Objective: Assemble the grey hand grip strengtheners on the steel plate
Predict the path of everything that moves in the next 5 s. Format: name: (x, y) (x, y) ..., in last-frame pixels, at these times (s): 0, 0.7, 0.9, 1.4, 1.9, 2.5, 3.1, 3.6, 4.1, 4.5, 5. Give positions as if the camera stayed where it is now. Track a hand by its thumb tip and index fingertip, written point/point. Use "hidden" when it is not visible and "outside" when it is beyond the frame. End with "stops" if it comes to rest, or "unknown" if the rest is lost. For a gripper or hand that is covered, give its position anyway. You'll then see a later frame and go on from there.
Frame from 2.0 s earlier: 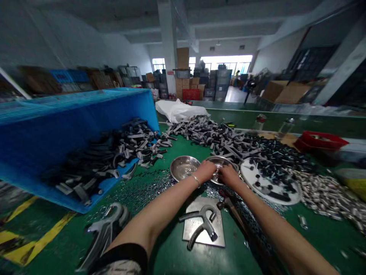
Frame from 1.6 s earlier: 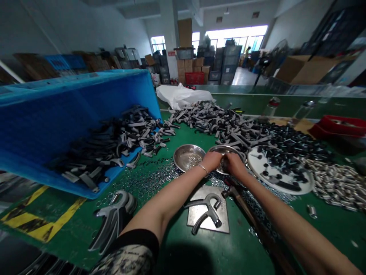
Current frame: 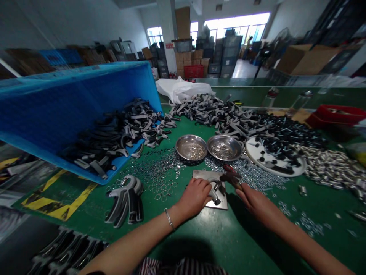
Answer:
claw hammer with wooden handle: (239, 187) (253, 199) (251, 207) stops
red-handled screwdriver: (230, 170) (230, 170) (232, 171) (227, 172) (215, 179) (225, 168) hidden hidden hidden hidden (228, 171)
left hand: (215, 198)/(213, 189) (209, 184)/(206, 170) (206, 187)/(204, 176) (207, 197)/(204, 185) (208, 197)/(204, 185) (203, 178)/(201, 170) (194, 150)/(193, 151) (206, 183)/(204, 183) (206, 192)/(207, 188) (204, 196)/(208, 187) (204, 197)/(208, 187)
right hand: (238, 191)/(238, 194) (247, 192)/(251, 201) (238, 175)/(240, 176) (223, 170)/(225, 173) (210, 179)/(214, 179) (225, 167)/(228, 168) (196, 153)/(198, 151) (194, 156)/(196, 151) (193, 154)/(193, 149) (204, 156)/(205, 159) (211, 188)/(209, 189)

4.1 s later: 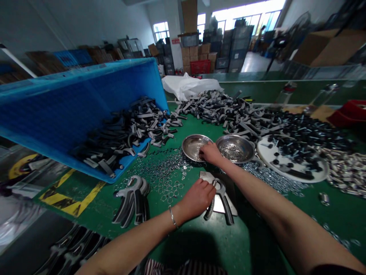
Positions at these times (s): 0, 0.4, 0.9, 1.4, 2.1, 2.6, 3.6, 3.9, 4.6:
grey and black hand grip strengthener: (220, 197) (220, 197) (220, 196) (217, 197) (217, 197) (216, 197) (207, 195) (194, 192) (189, 203)
claw hammer with wooden handle: (265, 216) (265, 216) (265, 216) (265, 216) (266, 216) (254, 208) (275, 218) (274, 222) (273, 234)
left hand: (213, 195)/(215, 192) (212, 200)/(216, 190) (212, 201)/(216, 190) (212, 198)/(217, 189) (206, 187)/(211, 182) (201, 152)/(201, 153) (208, 189)/(208, 185) (197, 190)/(207, 191) (199, 207)/(200, 211)
right hand: (199, 154)/(200, 148) (212, 158)/(213, 160) (219, 192)/(217, 193) (225, 199)/(215, 193) (263, 219)/(264, 214) (257, 217)/(254, 214) (272, 216)/(267, 227) unknown

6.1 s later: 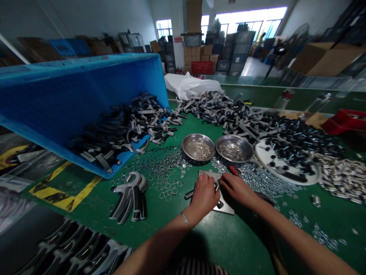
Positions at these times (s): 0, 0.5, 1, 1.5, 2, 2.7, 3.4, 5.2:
grey and black hand grip strengthener: (213, 193) (212, 195) (213, 196) (215, 195) (214, 197) (215, 196) (216, 198) (143, 186)
claw hammer with wooden handle: (271, 234) (271, 234) (271, 225) (271, 217) stops
left hand: (216, 189)/(214, 183) (216, 197)/(211, 180) (203, 186)/(201, 174) (213, 188)/(211, 182) (205, 152)/(202, 151) (216, 176)/(216, 177) (221, 181)/(218, 181) (135, 187)/(135, 182)
right hand: (221, 181)/(221, 185) (239, 185)/(232, 178) (265, 220)/(264, 215) (239, 161)/(236, 162) (202, 153)/(203, 149) (216, 150)/(214, 151) (243, 176)/(241, 171) unknown

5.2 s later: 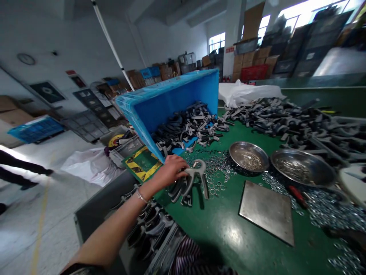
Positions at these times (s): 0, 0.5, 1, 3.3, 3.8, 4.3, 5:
grey and black hand grip strengthener: (194, 177) (182, 179) (183, 182) hidden hidden hidden hidden
grey and black grip handle piece: hidden hidden hidden hidden (197, 149) (218, 170) (227, 175)
steel coil spring: hidden hidden hidden hidden hidden outside (284, 218)
left hand: (193, 175)/(192, 172) (167, 175)/(169, 187) (181, 193)/(185, 187) (183, 161)/(189, 161) (199, 142)/(199, 142) (224, 172)/(223, 171) (223, 173)/(225, 174)

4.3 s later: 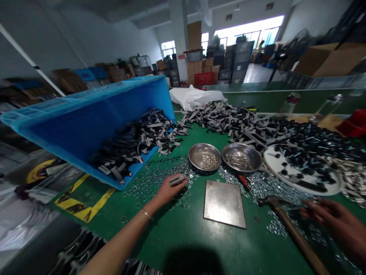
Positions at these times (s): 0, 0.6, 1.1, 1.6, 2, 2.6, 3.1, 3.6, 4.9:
grey and black grip handle piece: (177, 181) (188, 181) (222, 188) (220, 186) (205, 210) (202, 216) (206, 222) (215, 214) (185, 198)
steel coil spring: (309, 205) (234, 212) (233, 214) (240, 217) (232, 219) (225, 223) (236, 216) (232, 218) (179, 190)
left hand: (183, 181)/(183, 180) (185, 181)/(187, 181) (220, 182)/(220, 182) (220, 182)/(221, 180) (224, 217)/(221, 213) (222, 223)/(222, 221) (207, 227)/(212, 214) (219, 221)/(216, 210) (185, 189)/(190, 191)
right hand: (301, 205)/(301, 204) (239, 211)/(238, 208) (239, 217)/(234, 210) (248, 216)/(243, 213) (233, 218)/(232, 220) (229, 221)/(225, 221) (237, 218)/(236, 215) (232, 223)/(232, 218) (200, 192)/(202, 195)

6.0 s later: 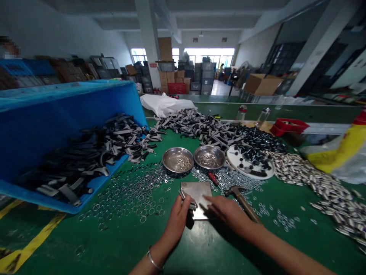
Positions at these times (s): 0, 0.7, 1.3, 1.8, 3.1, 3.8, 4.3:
grey and black grip handle piece: (190, 208) (196, 205) (197, 213) (190, 219) (192, 221) (197, 227) (198, 199)
steel coil spring: (183, 196) (186, 187) (189, 200) (185, 205) (189, 212) (192, 223) (201, 191)
black adjustment knob screw: hidden (214, 187) (205, 213) (195, 220) (198, 222) (201, 229) hidden
left hand: (190, 195)/(191, 200) (192, 185)/(196, 191) (196, 203)/(197, 204) (192, 208)/(192, 212) (193, 212)/(197, 211) (196, 219)/(199, 220) (206, 189)/(202, 184)
right hand: (213, 204)/(206, 195) (224, 183)/(221, 179) (205, 220)/(204, 218) (196, 223)/(197, 236) (201, 216)/(200, 241) (202, 220)/(201, 242) (219, 223)/(219, 234)

